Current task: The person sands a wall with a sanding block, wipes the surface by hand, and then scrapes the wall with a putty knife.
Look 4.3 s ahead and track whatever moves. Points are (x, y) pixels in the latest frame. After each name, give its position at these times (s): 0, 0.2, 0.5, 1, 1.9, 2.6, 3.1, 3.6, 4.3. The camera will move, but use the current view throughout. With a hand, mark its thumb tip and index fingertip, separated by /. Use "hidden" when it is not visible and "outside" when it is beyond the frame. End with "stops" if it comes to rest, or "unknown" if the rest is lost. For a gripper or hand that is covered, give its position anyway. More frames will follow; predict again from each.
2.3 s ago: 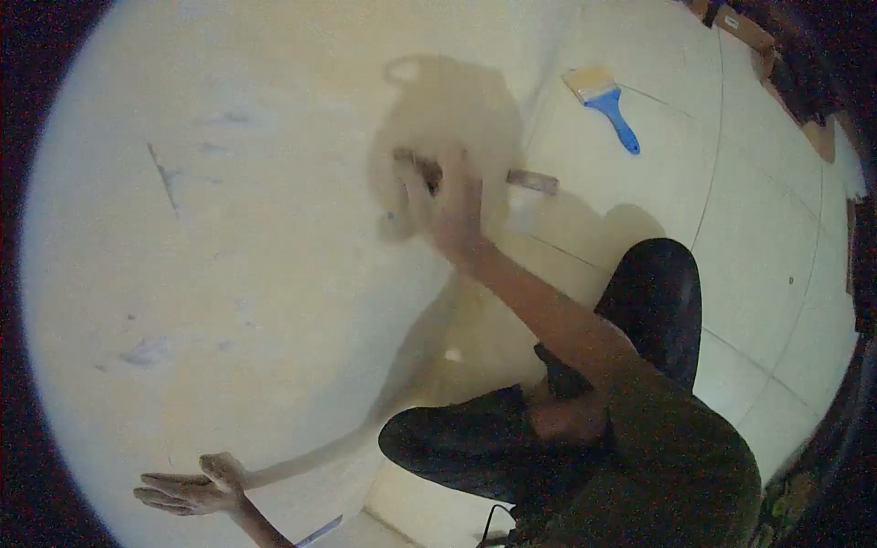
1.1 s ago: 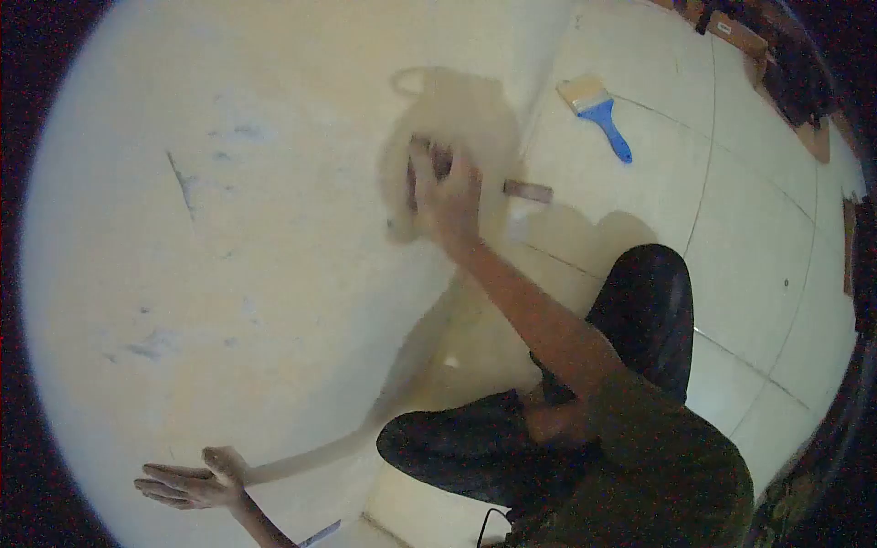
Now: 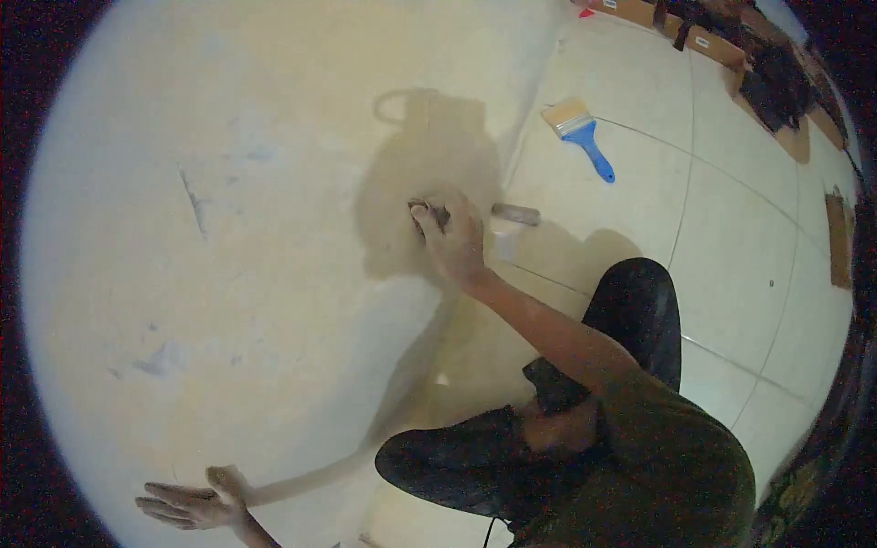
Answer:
folded brown sandpaper pad: (430, 215) (455, 112) (451, 169) (452, 143) (437, 187) (427, 203) (421, 199) (433, 184) (453, 189)
right hand: (410, 205)/(421, 198) (451, 88)/(462, 108) (448, 150)/(462, 153) (448, 127)/(462, 130) (439, 149)/(455, 157) (426, 178)/(442, 177) (423, 172)/(435, 177) (427, 167)/(447, 165) (451, 174)/(473, 172)

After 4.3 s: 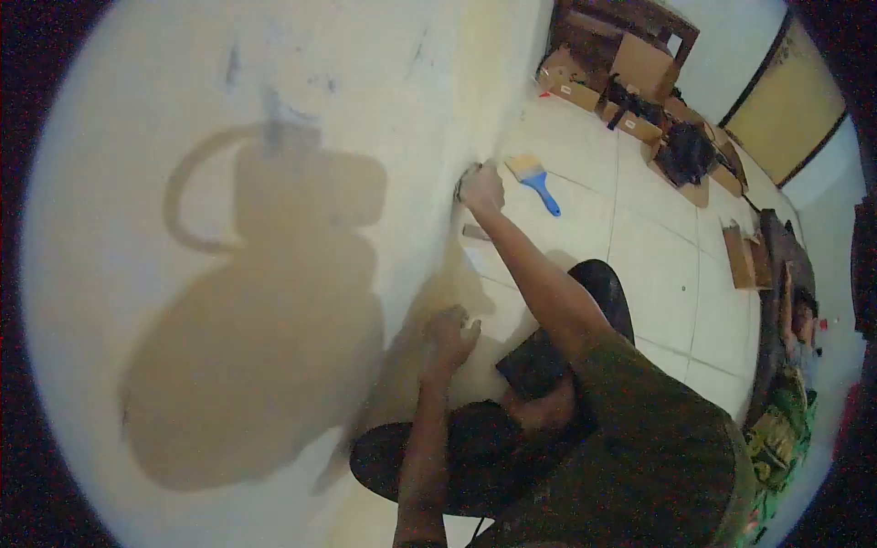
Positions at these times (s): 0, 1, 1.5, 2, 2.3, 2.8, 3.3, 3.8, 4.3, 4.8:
folded brown sandpaper pad: (466, 181) (459, 218) (459, 234) (515, 300) (501, 306) (482, 332) (490, 317) stops
left hand: (479, 326)/(465, 318) (486, 332)/(464, 306) (482, 335)/(464, 313) (470, 349)/(457, 341) (469, 342)/(456, 343) (482, 326)/(471, 316) (496, 314)/(483, 310) (508, 323)/(485, 303) (460, 321)/(453, 313) (475, 312)/(456, 312)
right hand: (472, 166)/(482, 172) (466, 209)/(470, 216) (463, 222)/(475, 226) (509, 287)/(506, 294) (498, 285)/(493, 298) (485, 309)/(482, 306) (500, 299)/(497, 294) (488, 309)/(487, 306) (483, 314)/(483, 309) (482, 315)/(480, 302)

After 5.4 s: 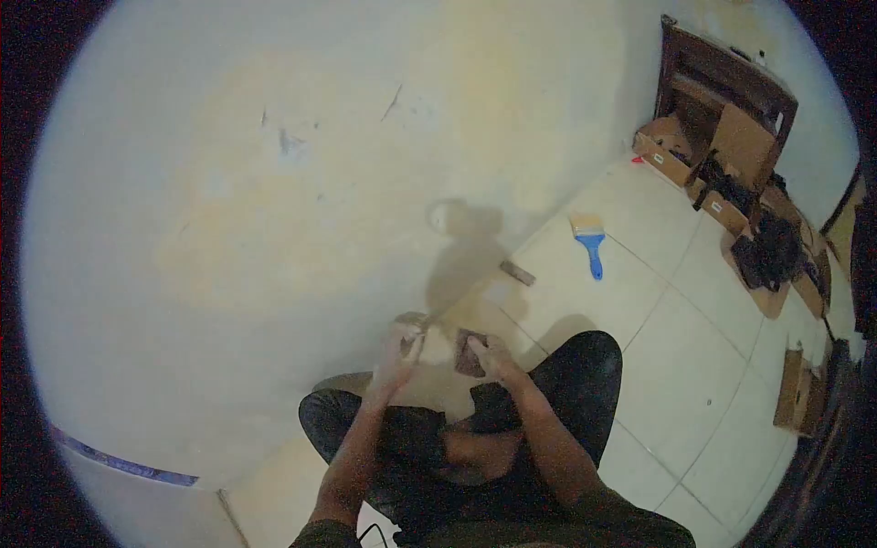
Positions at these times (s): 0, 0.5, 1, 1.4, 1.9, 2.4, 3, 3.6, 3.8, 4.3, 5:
folded brown sandpaper pad: (470, 352) (433, 286) (379, 265) (382, 272) (388, 297) (390, 257) (405, 277) (405, 287) (386, 274) (402, 282) (393, 269)
right hand: (472, 341)/(469, 339) (419, 297)/(438, 268) (349, 295)/(374, 270) (350, 306)/(373, 281) (361, 332)/(376, 289) (361, 314)/(371, 265) (376, 322)/(396, 274) (384, 331)/(394, 284) (369, 323)/(376, 273) (380, 325)/(394, 278) (376, 317)/(388, 265)

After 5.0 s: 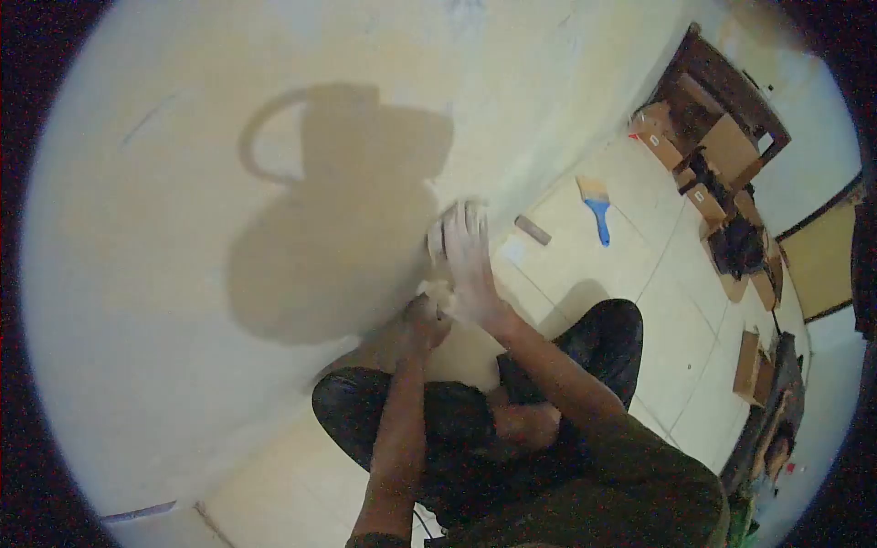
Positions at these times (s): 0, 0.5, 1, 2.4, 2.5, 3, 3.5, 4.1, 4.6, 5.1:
folded brown sandpaper pad: (455, 223) (448, 225) (439, 238) (437, 258) (443, 263) (474, 298) (504, 299) (512, 298) (511, 289) (529, 293)
right hand: (423, 287)/(449, 218) (410, 286)/(435, 211) (406, 302)/(437, 233) (410, 314)/(426, 260) (415, 304)/(431, 257) (479, 311)/(478, 295) (508, 290)/(516, 288) (520, 283)/(507, 289) (520, 280)/(509, 281) (524, 294)/(530, 275)

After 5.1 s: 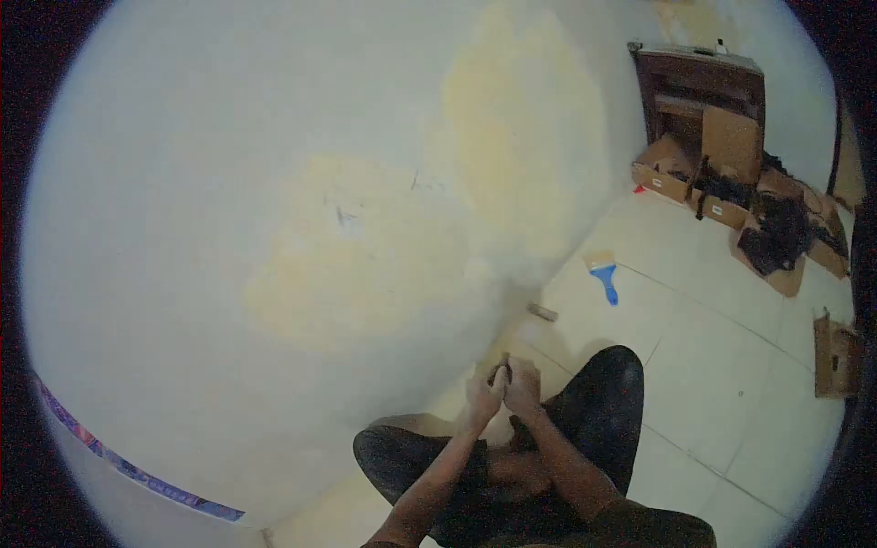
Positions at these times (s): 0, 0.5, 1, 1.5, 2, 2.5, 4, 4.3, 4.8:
folded brown sandpaper pad: (502, 373) (496, 368) (495, 374) (496, 374) (479, 390) (510, 361) (417, 315) (438, 310) (452, 305)
left hand: (505, 369)/(502, 365) (492, 357)/(489, 353) (485, 366)/(480, 369) (487, 366)/(485, 374) (477, 378)/(466, 377) (426, 348)/(397, 326) (428, 355)/(414, 339) (456, 371)/(444, 357) (457, 372)/(443, 350)
right hand: (500, 375)/(509, 360) (503, 364)/(485, 360) (499, 370)/(497, 361) (514, 359)/(497, 355) (488, 377)/(473, 378) (511, 357)/(510, 354) (402, 331)/(432, 313) (429, 311)/(458, 306) (442, 299)/(472, 294)

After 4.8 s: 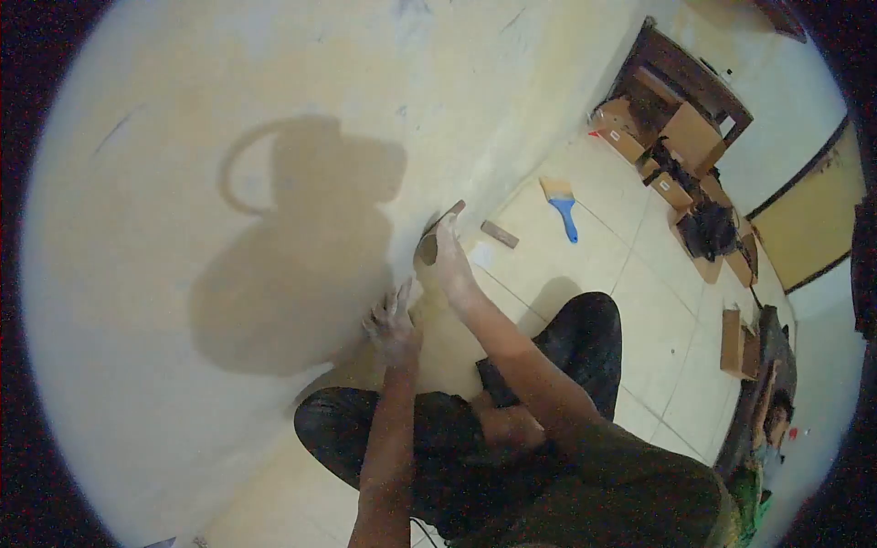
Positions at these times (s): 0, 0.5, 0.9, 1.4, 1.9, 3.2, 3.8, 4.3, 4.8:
folded brown sandpaper pad: (443, 222) (458, 213) (468, 202) (481, 188) (490, 179) (510, 157) (513, 148) (517, 142) (511, 152)
left hand: (415, 311)/(405, 282) (417, 312)/(403, 282) (420, 311)/(408, 284) (422, 311)/(406, 280) (417, 309)/(405, 277) (420, 307)/(406, 282) (489, 324)/(478, 300) (431, 284)/(422, 293) (426, 288)/(422, 296)
right hand: (441, 213)/(464, 208) (449, 208)/(458, 201) (441, 218)/(456, 202) (469, 182)/(488, 181) (470, 179)/(495, 175) (482, 157)/(505, 153) (488, 136)/(514, 142) (489, 138)/(514, 136) (480, 163)/(508, 152)

